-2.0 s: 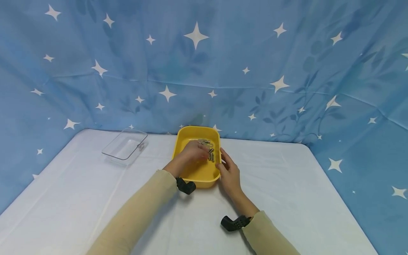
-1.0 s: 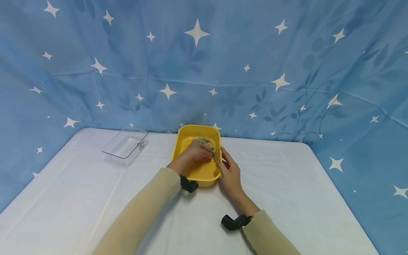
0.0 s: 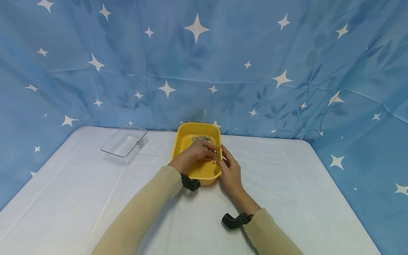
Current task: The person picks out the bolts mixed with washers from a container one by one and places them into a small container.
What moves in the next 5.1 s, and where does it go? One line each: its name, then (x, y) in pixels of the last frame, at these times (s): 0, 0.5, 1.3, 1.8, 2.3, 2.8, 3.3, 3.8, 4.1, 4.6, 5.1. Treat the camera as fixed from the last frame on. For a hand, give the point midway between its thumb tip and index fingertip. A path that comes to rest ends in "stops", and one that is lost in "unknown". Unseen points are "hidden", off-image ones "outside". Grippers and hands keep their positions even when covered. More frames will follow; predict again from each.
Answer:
silver bolt: (214, 156) (215, 155) (215, 152) (215, 151) (203, 142) (181, 134) (158, 129) (140, 130) (136, 133) (135, 138) (137, 140)
left hand: (218, 152) (219, 153) (219, 149) (218, 149) (206, 139) (185, 132) (162, 125) (143, 128) (139, 131) (138, 137) (139, 140)

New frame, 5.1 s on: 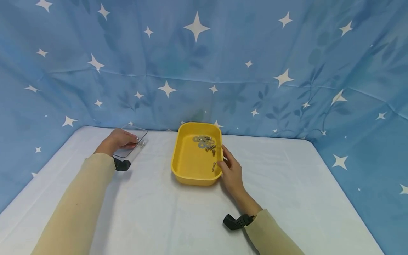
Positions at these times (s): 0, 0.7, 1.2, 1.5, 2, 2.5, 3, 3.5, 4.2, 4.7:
silver bolt: (138, 140) (137, 141) (133, 144) (130, 146) (122, 152) (122, 152) (122, 152) (122, 152) hidden hidden
left hand: (139, 141) (138, 136) (156, 126) (173, 127) (195, 141) (210, 158) (214, 162) (219, 164) (222, 163) (220, 156)

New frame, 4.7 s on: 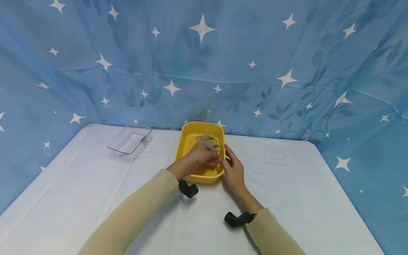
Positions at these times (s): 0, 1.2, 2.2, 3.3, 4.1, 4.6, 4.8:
silver bolt: (218, 158) (183, 139) (146, 130) (139, 139) stops
left hand: (222, 155) (186, 135) (150, 126) (142, 139) stops

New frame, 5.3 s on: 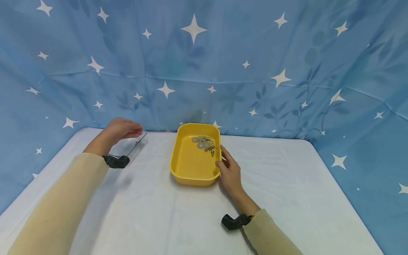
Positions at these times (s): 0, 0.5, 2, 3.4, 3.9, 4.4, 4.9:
left hand: (144, 127) (172, 126) (213, 148) (217, 151) (219, 151) (216, 146) (215, 141)

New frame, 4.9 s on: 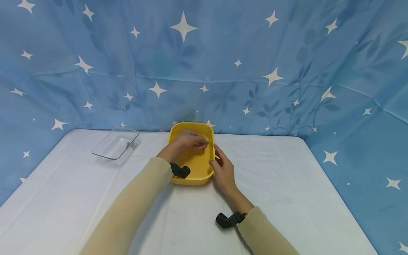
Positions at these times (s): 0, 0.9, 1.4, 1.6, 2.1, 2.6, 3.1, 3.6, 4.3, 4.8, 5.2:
silver bolt: (205, 145) (192, 139) (168, 135) (160, 132) (140, 131) (129, 137) (128, 141) (128, 143) stops
left hand: (209, 140) (195, 134) (173, 130) (165, 128) (144, 126) (133, 131) (131, 138) (131, 140) (131, 133) (162, 127) (186, 129)

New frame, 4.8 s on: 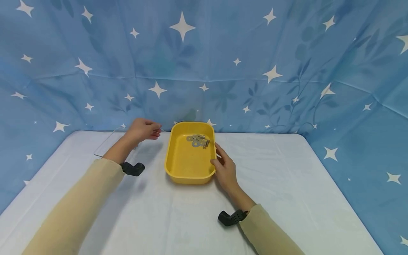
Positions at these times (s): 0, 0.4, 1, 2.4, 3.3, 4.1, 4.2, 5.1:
left hand: (163, 127) (187, 128) (205, 133) (210, 136) (210, 138) (212, 140) stops

